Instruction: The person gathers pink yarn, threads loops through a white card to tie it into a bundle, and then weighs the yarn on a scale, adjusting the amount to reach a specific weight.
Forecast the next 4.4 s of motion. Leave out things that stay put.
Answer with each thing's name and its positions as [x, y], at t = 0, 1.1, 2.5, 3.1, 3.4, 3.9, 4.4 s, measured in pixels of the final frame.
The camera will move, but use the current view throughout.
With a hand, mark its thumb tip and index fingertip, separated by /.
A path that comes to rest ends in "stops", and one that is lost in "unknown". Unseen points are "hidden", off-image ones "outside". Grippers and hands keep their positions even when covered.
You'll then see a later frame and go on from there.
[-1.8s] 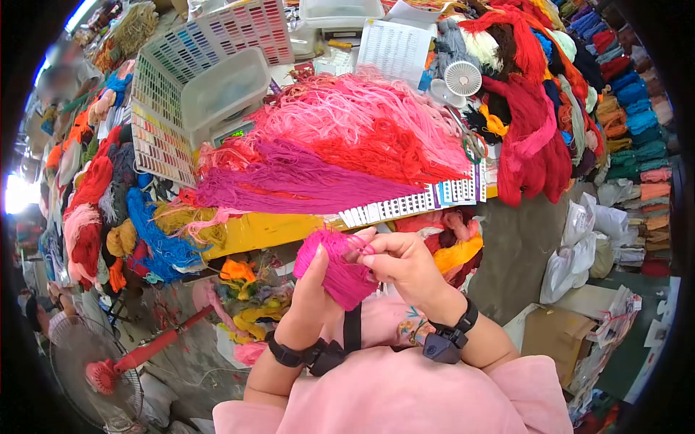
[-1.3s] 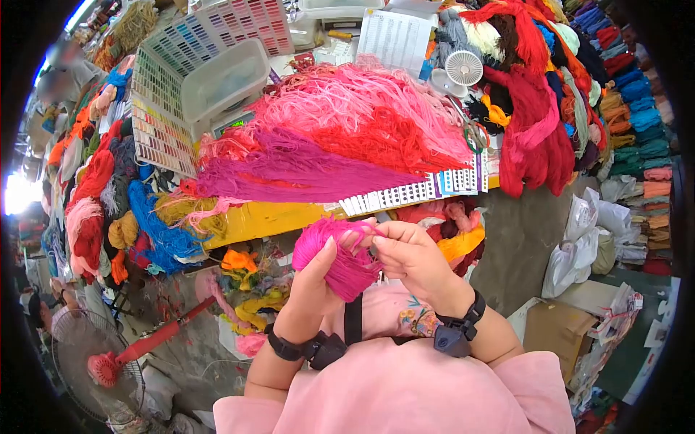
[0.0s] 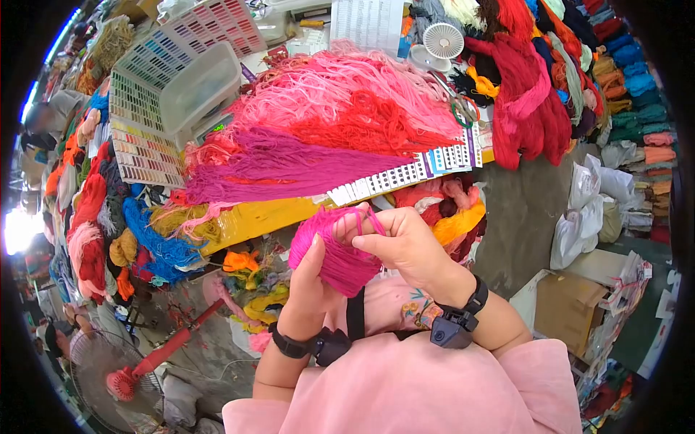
left hand: [318, 234]/[356, 215] [349, 232]/[368, 225] [348, 231]/[363, 215] [341, 225]/[350, 216] [333, 223]/[351, 212] [342, 220]/[354, 212] [345, 215]/[354, 211]
right hand: [360, 235]/[349, 236] [365, 243]/[363, 252] [375, 233]/[369, 228] [369, 228]/[369, 233] [364, 231]/[356, 227] [366, 239]/[362, 240] [368, 235]/[364, 236]

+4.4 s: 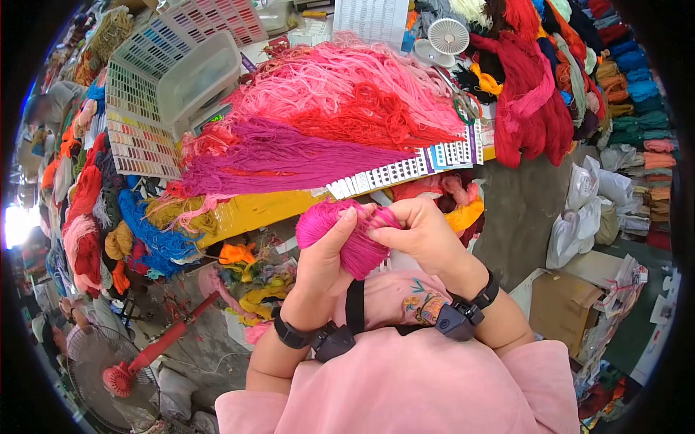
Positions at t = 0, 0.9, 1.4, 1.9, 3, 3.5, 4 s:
large magenta yarn hank: [341, 234] [340, 229] [346, 230] [349, 230] [324, 185] [411, 160] [411, 153]
thin bunch of magenta yarn: hidden hidden hidden hidden [525, 134] [474, 144] [469, 149]
left hand: [349, 212]/[358, 208] [344, 210]/[357, 205] [354, 215]/[367, 202] [359, 211]/[369, 204] [302, 163]/[313, 158] [431, 157]/[429, 161] [427, 153]/[428, 157]
right hand: [372, 233]/[368, 234] [386, 233]/[377, 226] [382, 219]/[367, 212] [382, 221]/[373, 215] [545, 113]/[542, 112] [443, 152]/[443, 146] [438, 157]/[436, 147]

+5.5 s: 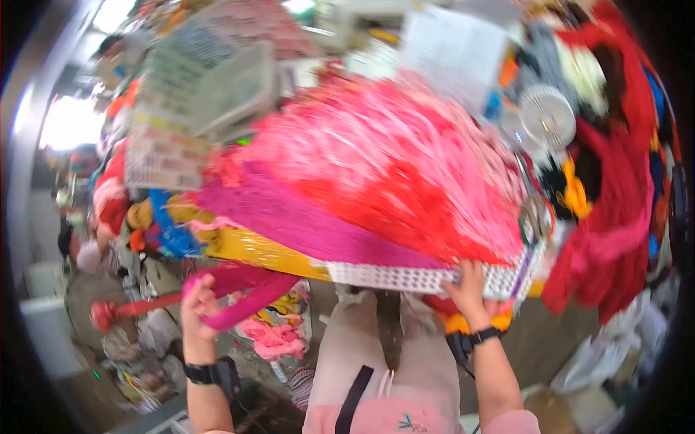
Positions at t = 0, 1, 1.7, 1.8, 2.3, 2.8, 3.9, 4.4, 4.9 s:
large magenta yarn hank: [226, 295] [138, 294] [129, 295] [124, 291] [221, 287] [187, 326] [186, 308] [151, 261] [146, 240]
white card with holes: [393, 279] [352, 277] stops
thin bunch of magenta yarn: hidden hidden hidden hidden [280, 168] [158, 81] [206, 54] [237, 87] [237, 87]
left hand: [196, 280]/[207, 275] [136, 295]/[147, 283] [129, 285]/[133, 279] [125, 280]/[125, 286] [173, 321]/[177, 318] [179, 337]/[178, 343] [170, 328]/[170, 323] [149, 263]/[150, 264] [147, 232]/[154, 224]
right hand: [448, 283]/[461, 263] [139, 298]/[140, 298] [127, 290]/[128, 294] [123, 281]/[123, 285] [276, 11]/[270, 17] unknown

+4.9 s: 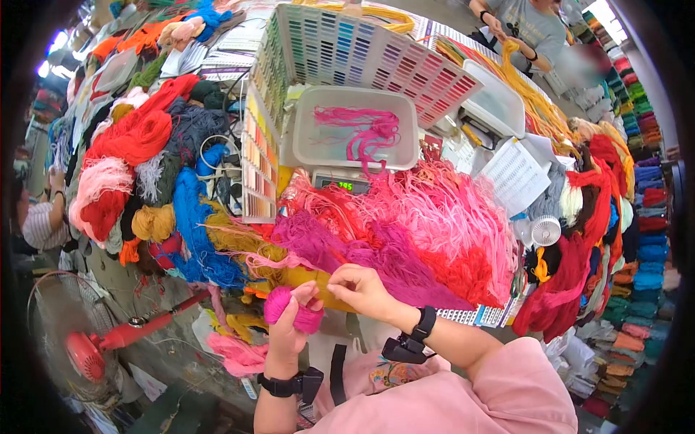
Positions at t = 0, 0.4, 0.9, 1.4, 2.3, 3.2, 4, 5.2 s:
large magenta yarn hank: [291, 309] [304, 307] [287, 325] [295, 300] [296, 297] [297, 296] [253, 350] [263, 351]
thin bunch of magenta yarn: [367, 128] [367, 128] [366, 131] [323, 211] [321, 207] [321, 199] [346, 138] [345, 167]
left hand: [293, 299]/[306, 288] [309, 294]/[324, 279] [282, 333]/[291, 330] [323, 286]/[327, 279] [323, 279]/[330, 276] [323, 277]/[332, 274] [226, 380]/[229, 381] [235, 374]/[246, 384]
right hand: [333, 287]/[333, 286] [329, 299]/[323, 300] [373, 185]/[374, 183] [334, 288]/[329, 295] [339, 281]/[337, 287] [345, 273]/[340, 278] [375, 178]/[377, 172] [334, 263]/[337, 263]

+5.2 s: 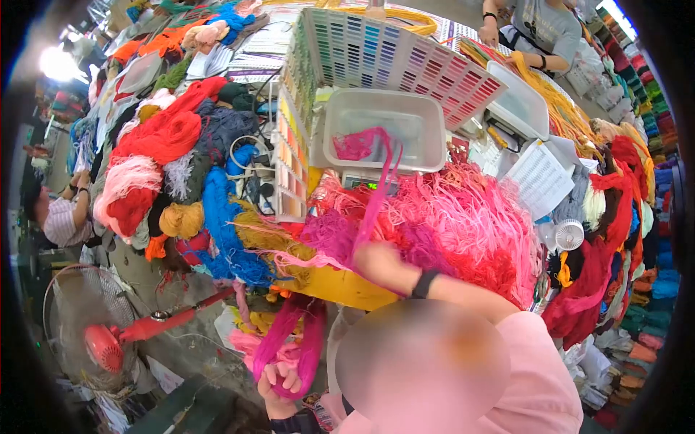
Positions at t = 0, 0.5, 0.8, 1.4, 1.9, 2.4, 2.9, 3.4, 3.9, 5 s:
large magenta yarn hank: [289, 347] [298, 370] [309, 384] [312, 383] [309, 372] [311, 362] [312, 352] [273, 346] [243, 405] [316, 325]
thin bunch of magenta yarn: [375, 168] [319, 335] hidden hidden hidden hidden hidden [428, 220] [438, 128] [394, 138]
left hand: [259, 368]/[269, 379] [290, 363]/[301, 375] [286, 374]/[326, 355] [313, 380]/[339, 356] [323, 366]/[335, 348] [326, 356]/[335, 352] [317, 344]/[320, 352] [229, 393]/[226, 388] [240, 394]/[241, 387] [314, 315]/[328, 307]
right hand: [363, 262]/[365, 262] [330, 368]/[330, 364] [329, 379]/[327, 378] [334, 383]/[333, 387] [338, 373]/[331, 372] [347, 355]/[341, 354] [356, 344]/[352, 345] [526, 119]/[523, 124] outside [356, 303]/[355, 302]

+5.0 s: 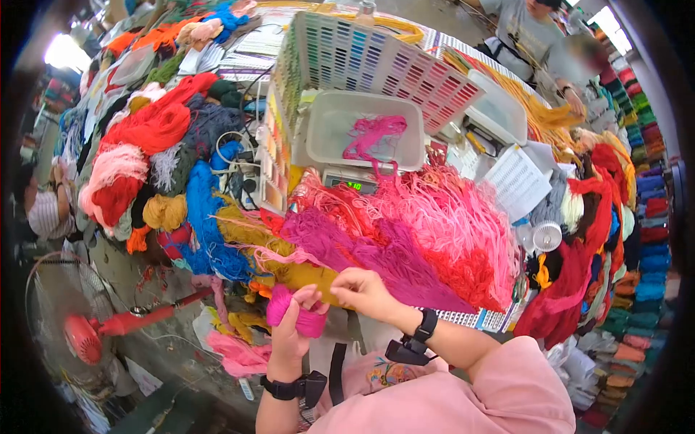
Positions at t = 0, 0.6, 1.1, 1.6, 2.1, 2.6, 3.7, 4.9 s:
large magenta yarn hank: [295, 311] [316, 302] [315, 298] [296, 316] [264, 345] [270, 376] [279, 371] [275, 322]
thin bunch of magenta yarn: [375, 137] [375, 137] [375, 137] [375, 137] [323, 243] [296, 344] hidden [394, 230]
left hand: [294, 302]/[307, 294] [325, 291]/[337, 286] [322, 282]/[335, 277] [272, 317]/[277, 330] [242, 341]/[251, 354] [258, 357]/[269, 372] [293, 370]/[306, 343] [212, 355]/[212, 363]
right hand: [335, 291]/[334, 291] [339, 299]/[337, 308] [344, 289]/[338, 287] [385, 206]/[383, 206] [319, 339]/[313, 339] [318, 363]/[287, 334] [304, 367]/[299, 369] [469, 165]/[469, 170]

